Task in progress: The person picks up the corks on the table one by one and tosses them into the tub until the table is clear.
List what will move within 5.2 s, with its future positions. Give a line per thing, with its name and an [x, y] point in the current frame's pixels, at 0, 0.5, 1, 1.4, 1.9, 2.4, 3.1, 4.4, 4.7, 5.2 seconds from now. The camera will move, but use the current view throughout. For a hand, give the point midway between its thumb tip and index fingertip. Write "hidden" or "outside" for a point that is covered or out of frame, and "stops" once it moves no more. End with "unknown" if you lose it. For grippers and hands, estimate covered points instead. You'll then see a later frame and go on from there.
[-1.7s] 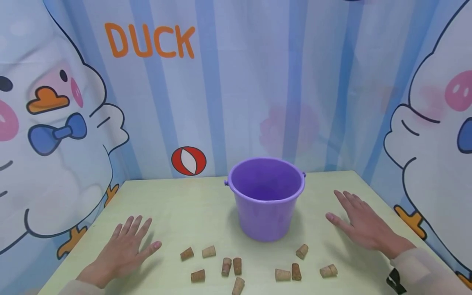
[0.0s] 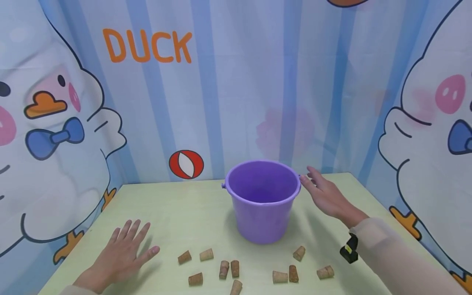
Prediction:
purple plastic bucket: [263, 202] [263, 202] [263, 202] [262, 202] [260, 202] [254, 203] stops

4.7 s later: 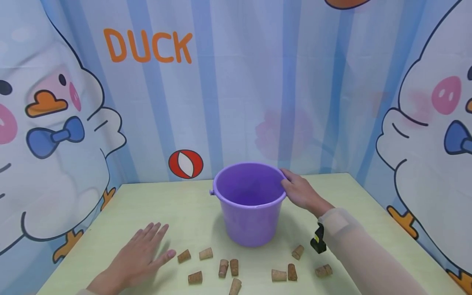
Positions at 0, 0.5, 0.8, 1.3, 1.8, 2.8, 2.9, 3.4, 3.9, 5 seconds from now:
brown cork: [184, 256] [184, 256] [184, 256] [184, 256] [184, 256] [184, 256] [184, 256] [185, 255] [187, 250] [194, 236]
left hand: [176, 231] [182, 232] [185, 234] [188, 239] [189, 244] [189, 249] [189, 249] [189, 250] [191, 246] [200, 234]

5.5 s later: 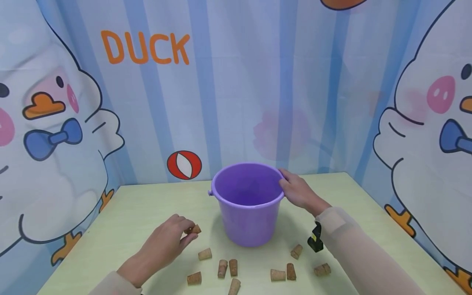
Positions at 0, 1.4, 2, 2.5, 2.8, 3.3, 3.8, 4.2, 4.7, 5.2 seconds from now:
brown cork: [195, 230] [206, 206] [211, 199] [217, 194] [220, 193] [227, 191] [234, 189] [237, 189] hidden hidden
left hand: [200, 229] [209, 207] [213, 200] [218, 196] [222, 195] [228, 193] [234, 191] [237, 190] [239, 188] [231, 184]

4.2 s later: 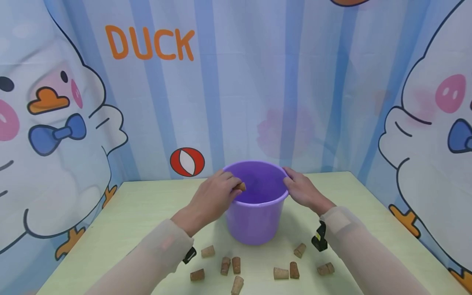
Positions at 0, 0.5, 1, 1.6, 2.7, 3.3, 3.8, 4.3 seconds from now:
left hand: [241, 188] [243, 186] [236, 182] [227, 184] [213, 198] [214, 208] [214, 215] [215, 222]

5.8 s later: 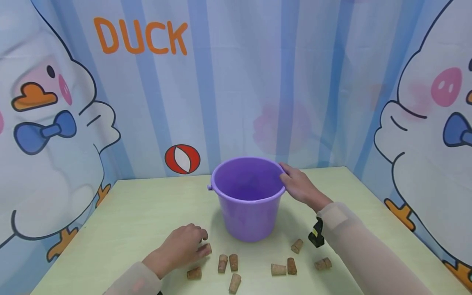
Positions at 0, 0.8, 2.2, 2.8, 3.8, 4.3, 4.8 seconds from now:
light tan cork: [205, 249] [206, 248] [205, 246] [207, 236] [208, 222] [208, 216] [209, 209]
left hand: [209, 238] [208, 240] [205, 238] [209, 233] [210, 221] [210, 215] [211, 209]

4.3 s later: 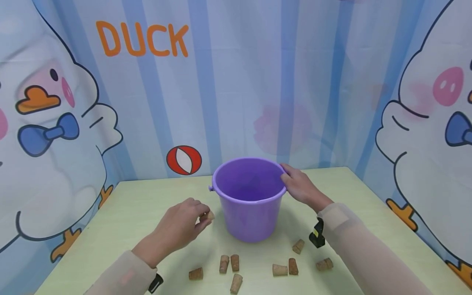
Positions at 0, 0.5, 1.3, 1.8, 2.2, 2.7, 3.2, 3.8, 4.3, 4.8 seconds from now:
light tan cork: [209, 216] [210, 209] [215, 197] [221, 192] [227, 188] [232, 186] [238, 187] hidden hidden hidden
left hand: [211, 216] [212, 210] [214, 200] [221, 193] [226, 190] [231, 188] [236, 187] [239, 187] [233, 189] [223, 189]

